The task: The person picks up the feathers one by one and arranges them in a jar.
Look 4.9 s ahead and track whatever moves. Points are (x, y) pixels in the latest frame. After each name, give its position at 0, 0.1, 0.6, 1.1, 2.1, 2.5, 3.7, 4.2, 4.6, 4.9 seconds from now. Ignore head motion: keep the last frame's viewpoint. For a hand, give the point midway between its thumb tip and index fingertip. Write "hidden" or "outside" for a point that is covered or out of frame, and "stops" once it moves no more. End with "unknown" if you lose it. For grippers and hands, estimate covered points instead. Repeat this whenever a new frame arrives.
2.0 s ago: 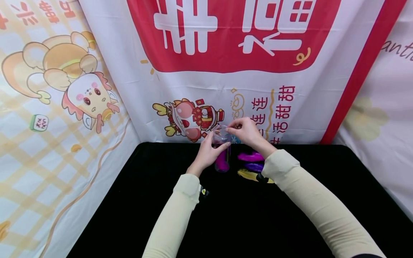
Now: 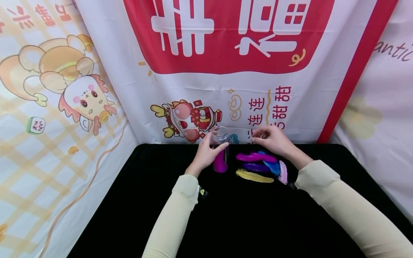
right hand: (249, 138) (250, 140) (257, 143) (262, 146) (274, 155) (277, 157) (284, 165) (283, 168) (280, 169) (280, 169)

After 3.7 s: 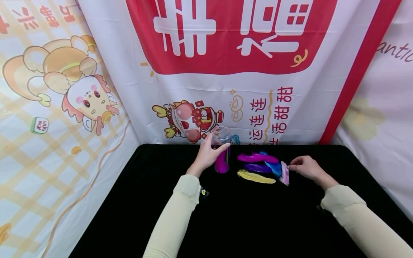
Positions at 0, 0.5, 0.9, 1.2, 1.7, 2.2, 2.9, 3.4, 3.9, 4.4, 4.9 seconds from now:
light pink feather: (285, 173) (285, 173) (285, 173) (284, 173) (286, 172) (286, 169) (284, 165) (283, 162) (281, 159) (280, 157) (278, 153)
right hand: (285, 166) (284, 168) (282, 170) (281, 170) (283, 169) (284, 165) (282, 161) (281, 158) (279, 155) (277, 152) (275, 149)

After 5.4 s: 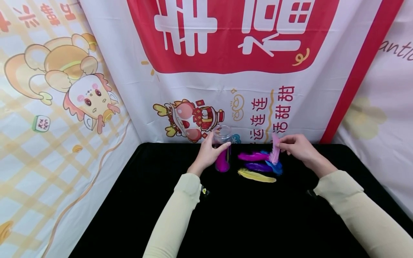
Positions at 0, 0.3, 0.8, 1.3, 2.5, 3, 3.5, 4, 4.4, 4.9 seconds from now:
light pink feather: (276, 149) (274, 148) (272, 147) (269, 145) (259, 136) (256, 134) (252, 130) (246, 124) (242, 122) (239, 121)
right hand: (273, 144) (272, 143) (269, 142) (265, 141) (256, 133) (253, 129) (249, 126) (245, 122) (242, 119) (238, 119)

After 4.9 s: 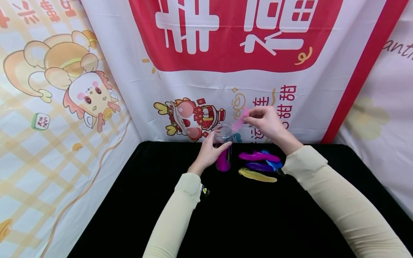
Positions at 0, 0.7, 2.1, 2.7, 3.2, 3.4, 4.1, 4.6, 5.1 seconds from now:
light pink feather: (240, 120) (234, 125) (227, 131) (225, 144) (224, 158) stops
right hand: (240, 118) (233, 123) (226, 127) (224, 129) (225, 129) (227, 129) (234, 130) (240, 133) (245, 137)

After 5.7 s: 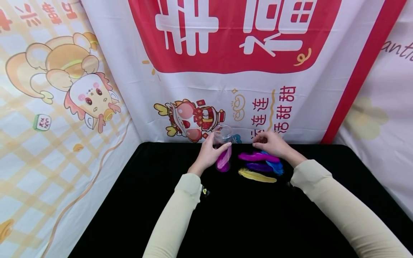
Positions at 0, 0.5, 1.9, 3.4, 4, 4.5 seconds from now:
dark purple feather: (260, 167) (260, 167) (256, 166) (258, 160) (258, 154) (258, 148)
right hand: (249, 144) (251, 152) (255, 165) (257, 159) (256, 154) (257, 148)

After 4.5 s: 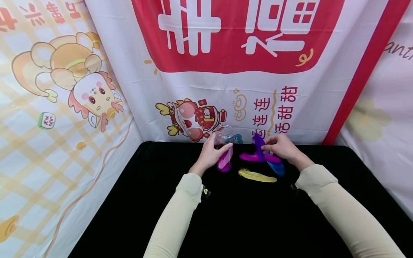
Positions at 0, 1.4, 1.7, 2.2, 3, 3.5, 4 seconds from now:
dark purple feather: (259, 147) (254, 133) (252, 129) (246, 122) (239, 119) (233, 118) (229, 122)
right hand: (258, 148) (253, 134) (250, 130) (245, 123) (237, 120) (232, 118) (228, 123)

